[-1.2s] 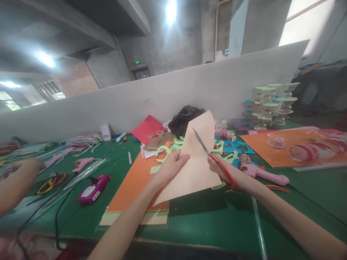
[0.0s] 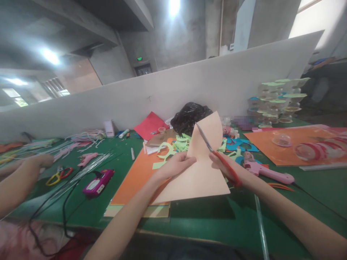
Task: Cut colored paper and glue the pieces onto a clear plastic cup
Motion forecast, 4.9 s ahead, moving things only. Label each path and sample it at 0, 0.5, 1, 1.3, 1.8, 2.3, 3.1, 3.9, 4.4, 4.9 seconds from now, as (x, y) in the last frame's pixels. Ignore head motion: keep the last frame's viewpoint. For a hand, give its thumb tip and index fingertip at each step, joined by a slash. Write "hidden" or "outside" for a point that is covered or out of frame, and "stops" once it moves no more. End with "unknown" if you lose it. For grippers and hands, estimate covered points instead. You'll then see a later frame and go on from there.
red and yellow handled scissors: (214, 152) (213, 152) (223, 148) (254, 142) (263, 141) (221, 151) (224, 147) (229, 144) (234, 139) (228, 151)
peach paper sheet: (195, 170) (197, 175) (189, 162) (181, 155) (184, 157) (185, 153) (196, 168) (201, 167) (195, 154) (180, 138)
left hand: (198, 158)/(195, 166) (197, 161)/(196, 167) (188, 151)/(188, 154) (180, 145)/(178, 148) (183, 147)/(180, 147) (181, 143)/(178, 141) (191, 153)/(186, 141) (205, 171)/(204, 150) (175, 150)/(176, 141) (162, 141)/(160, 136)
right hand: (203, 157)/(212, 163) (205, 155)/(213, 166) (220, 142)/(222, 165) (262, 131)/(250, 165) (283, 127)/(262, 166) (208, 155)/(215, 166) (207, 157)/(219, 160) (212, 152)/(223, 158) (219, 150)/(229, 156) (220, 153)/(228, 157)

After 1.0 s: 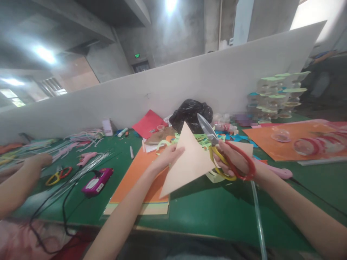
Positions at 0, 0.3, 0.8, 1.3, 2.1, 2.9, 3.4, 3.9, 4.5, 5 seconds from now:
red and yellow handled scissors: (219, 144) (249, 138) (260, 137) (218, 148) (221, 144) (226, 141) (231, 136) (226, 148) (216, 162) (216, 164)
peach paper sheet: (188, 160) (180, 153) (182, 154) (183, 151) (194, 165) (199, 164) (193, 151) (178, 136) (182, 140) (192, 148)
left hand: (186, 148)/(186, 151) (179, 142)/(177, 145) (181, 145)/(178, 145) (179, 140)/(176, 139) (189, 151)/(184, 139) (203, 168)/(202, 147) (174, 147)/(174, 138) (160, 139)/(158, 134) (165, 141)/(164, 135) (171, 142)/(171, 135)
right hand: (218, 139)/(220, 161) (259, 127)/(248, 161) (282, 122)/(259, 163) (206, 152)/(213, 163) (205, 154)/(217, 157) (209, 149)/(221, 155) (217, 147)/(227, 153) (218, 150)/(227, 154) (216, 154)/(219, 160) (217, 150)/(210, 134)

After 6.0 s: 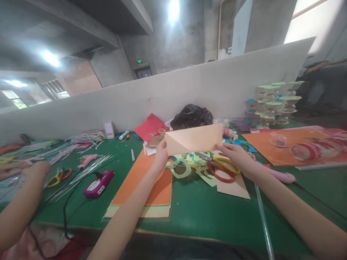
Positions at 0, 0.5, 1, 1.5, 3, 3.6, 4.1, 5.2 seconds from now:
peach paper sheet: (194, 139) (197, 155) (194, 152) (199, 143) (200, 148) stops
left hand: (177, 146)/(176, 138) (174, 142)/(173, 138) (172, 142)/(171, 138) (180, 146)/(177, 138) (179, 142)/(177, 147) (178, 144)/(173, 150) stops
right hand: (215, 146)/(214, 151) (215, 155)/(211, 147) (219, 151)/(209, 154) (215, 145)/(217, 150) (216, 143)/(223, 153) (217, 143)/(225, 155) (219, 142)/(220, 148) unknown

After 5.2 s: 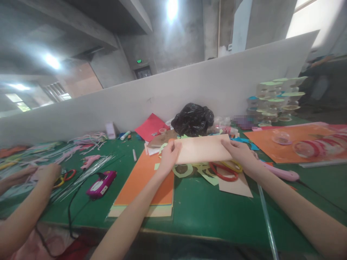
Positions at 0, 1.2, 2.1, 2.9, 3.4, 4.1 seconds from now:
peach paper sheet: (203, 149) (204, 150) (202, 141) (225, 144) (226, 140) (206, 138)
left hand: (180, 143)/(175, 150) (181, 146)/(182, 150) (176, 140)/(177, 145) (188, 145)/(190, 150) (190, 145)/(192, 150) (179, 141)/(180, 148)

